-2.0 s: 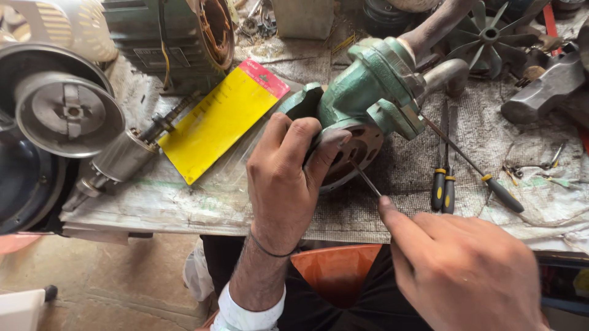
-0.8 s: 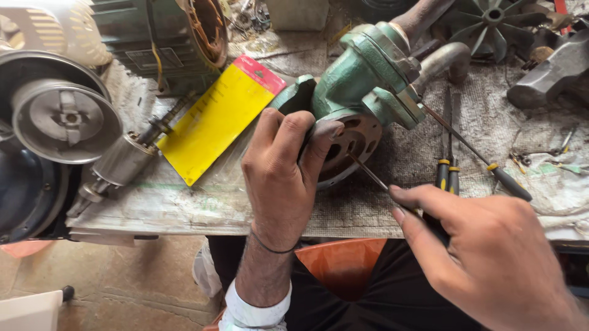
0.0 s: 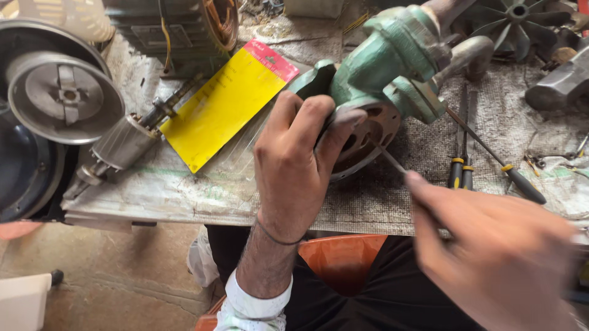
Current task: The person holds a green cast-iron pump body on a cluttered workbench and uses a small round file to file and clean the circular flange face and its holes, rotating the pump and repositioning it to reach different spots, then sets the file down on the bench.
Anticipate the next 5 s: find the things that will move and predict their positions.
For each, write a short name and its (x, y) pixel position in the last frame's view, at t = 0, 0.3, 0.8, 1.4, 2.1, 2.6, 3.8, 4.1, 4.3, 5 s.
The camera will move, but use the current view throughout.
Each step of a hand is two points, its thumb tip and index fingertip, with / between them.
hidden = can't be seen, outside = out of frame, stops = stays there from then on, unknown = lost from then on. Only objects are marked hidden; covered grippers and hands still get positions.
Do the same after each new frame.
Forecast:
green cast-iron pump body: (379, 72) (380, 72) (381, 71) (385, 69) (389, 73) stops
small round file with black and yellow handle: (405, 173) (396, 178) (399, 181) (418, 173) (404, 181) (403, 183) (412, 178) (407, 183) (406, 181) (422, 178)
left hand: (357, 118)/(332, 110) (356, 117)/(333, 105) (359, 119)/(321, 110) (363, 118)/(327, 106) (359, 115)/(332, 119) (363, 121)/(338, 121) (364, 122)/(336, 125) (363, 121)/(337, 123) stops
right hand: (414, 208)/(417, 185) (403, 201)/(407, 185) (410, 210)/(410, 188) (430, 205)/(433, 183) (413, 204)/(416, 190) (429, 212)/(428, 194) (430, 199)/(428, 180) (417, 196)/(415, 175) (427, 205)/(427, 184) (435, 196)/(429, 178)

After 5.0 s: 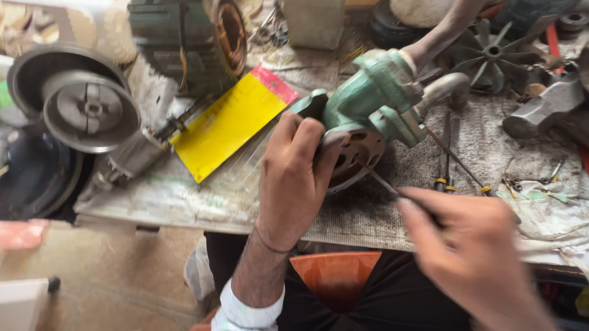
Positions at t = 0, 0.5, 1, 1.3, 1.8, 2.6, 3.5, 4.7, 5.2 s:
green cast-iron pump body: (365, 101) (359, 102) (358, 102) (355, 100) (357, 99) (362, 100) (350, 124) (347, 129) (359, 127)
small round file with black and yellow handle: (399, 194) (398, 193) (390, 192) (383, 195) (381, 200) (426, 201) (389, 189) (380, 221) (430, 239)
left hand: (341, 140)/(321, 139) (344, 137)/(319, 137) (343, 136)/(318, 137) (343, 136)/(320, 131) (342, 135)/(319, 134) (338, 137)/(317, 135) (361, 214)/(350, 164) (295, 160)/(308, 148) (340, 175)/(323, 152)
right hand: (409, 210)/(406, 194) (412, 205)/(408, 190) (407, 206)/(400, 192) (401, 210)/(402, 191) (393, 212)/(395, 193) (449, 220)/(441, 206) (403, 211)/(403, 183) (398, 236)/(393, 212) (447, 256)/(445, 235)

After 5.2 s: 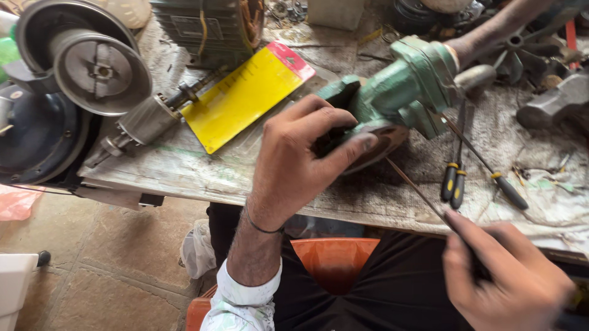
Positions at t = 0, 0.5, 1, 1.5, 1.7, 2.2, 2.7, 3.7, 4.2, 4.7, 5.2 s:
green cast-iron pump body: (391, 97) (376, 71) (377, 68) (392, 97) (388, 99) (385, 98) (381, 100) (379, 100) (383, 98) stops
small round file with black and yellow handle: (444, 217) (417, 171) (411, 172) (409, 181) (412, 179) (391, 174) (383, 176) (485, 174) (462, 182) (402, 191) (390, 187)
left hand: (368, 144)/(352, 121) (354, 101)/(319, 100) (348, 105)/(320, 110) (359, 143)/(332, 140) (354, 146)/(330, 141) (350, 154)/(324, 144) (354, 156)/(322, 142) (324, 188)/(287, 124) (322, 191)/(291, 123) (333, 187)/(298, 75) (340, 182)/(318, 70)
right hand: (459, 233)/(460, 213) (419, 184)/(422, 164) (426, 187)/(429, 172) (413, 207)/(420, 189) (410, 199)/(417, 178) (403, 209)/(398, 177) (403, 217)/(396, 179) (510, 204)/(499, 196) (471, 190)/(471, 180) (419, 219)/(412, 196) (409, 230)/(400, 196)

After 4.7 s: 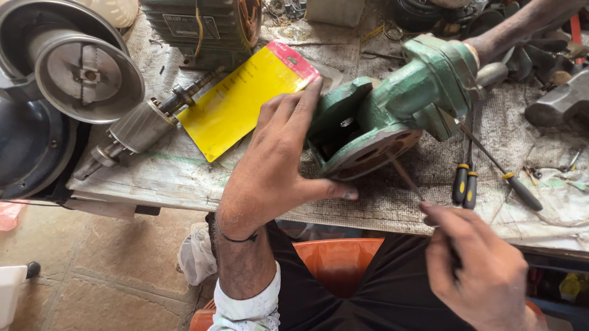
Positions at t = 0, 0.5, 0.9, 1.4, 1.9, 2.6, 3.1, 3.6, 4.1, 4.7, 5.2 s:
small round file with black and yellow handle: (421, 199) (401, 195) (378, 199) (380, 199) (383, 198) (570, 152) stops
flat file with black and yellow handle: (474, 161) (474, 161) (474, 161) (474, 161) (474, 161) (474, 161) (482, 181) (514, 233) (404, 188) (381, 203) (390, 197)
long thin file with black and yellow handle: (498, 165) (498, 165) (498, 165) (498, 165) (498, 165) (498, 166) (479, 158) (492, 163) stops
left hand: (349, 196)/(311, 78) (356, 191)/(334, 73) (354, 189)/(333, 78) stops
right hand: (438, 227)/(432, 203) (428, 237)/(418, 203) (405, 246)/(396, 202) (413, 238)/(401, 200) (410, 236)/(399, 199) (502, 188)/(505, 172) (482, 198)/(488, 164) (505, 233)/(508, 208) (428, 236)/(410, 196) (396, 243)/(390, 195) (403, 239)/(394, 205)

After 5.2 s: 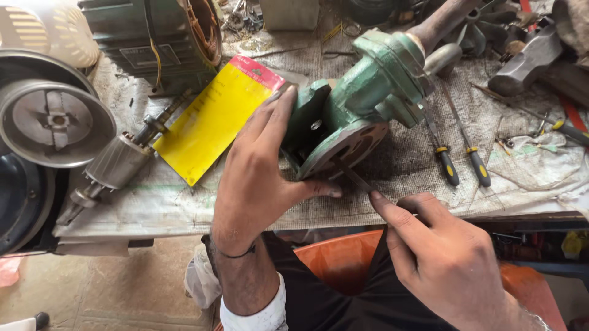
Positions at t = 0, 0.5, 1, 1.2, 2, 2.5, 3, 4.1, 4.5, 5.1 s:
green cast-iron pump body: (361, 96) (355, 97) (342, 92) (342, 92) (351, 94) (356, 94) (357, 92) stops
flat file with black and yellow handle: (370, 190) (384, 199) (365, 197) (361, 181) (357, 178) (374, 186) (357, 179) (368, 164) (368, 164) (362, 161)
left hand: (335, 194)/(288, 87) (354, 178)/(278, 80) (348, 144)/(259, 66) (344, 137)/(267, 75) (349, 139)/(278, 76) (347, 136)/(281, 74) (346, 136)/(281, 77) (348, 137)/(279, 77) (349, 137)/(282, 76) (350, 137)/(286, 78)
right hand: (390, 229)/(374, 197) (400, 221)/(388, 185) (389, 227)/(374, 187) (391, 229)/(373, 187) (385, 220)/(362, 169) (404, 217)/(379, 175) (391, 224)/(365, 176) (416, 191)/(389, 166) (417, 189)/(388, 162) (413, 198)/(376, 162)

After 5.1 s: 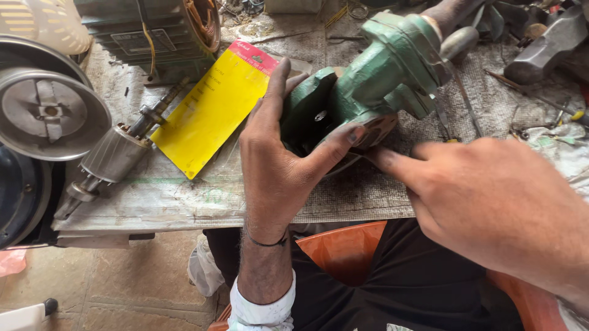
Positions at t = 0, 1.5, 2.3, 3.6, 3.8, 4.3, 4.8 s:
flat file with black and yellow handle: (370, 155) (372, 171) (354, 175) (358, 173) (360, 173) (359, 172) (356, 181)
left hand: (358, 131)/(289, 66) (357, 128)/(293, 66) (354, 132)/(287, 68) (358, 130)/(283, 58) (355, 134)/(280, 58) (351, 137)/(276, 56) (351, 139)/(273, 58)
right hand: (423, 195)/(384, 156) (394, 215)/(382, 157) (384, 225)/(368, 169) (392, 227)/(374, 172) (388, 222)/(374, 164) (392, 227)/(368, 168) (386, 227)/(369, 177)

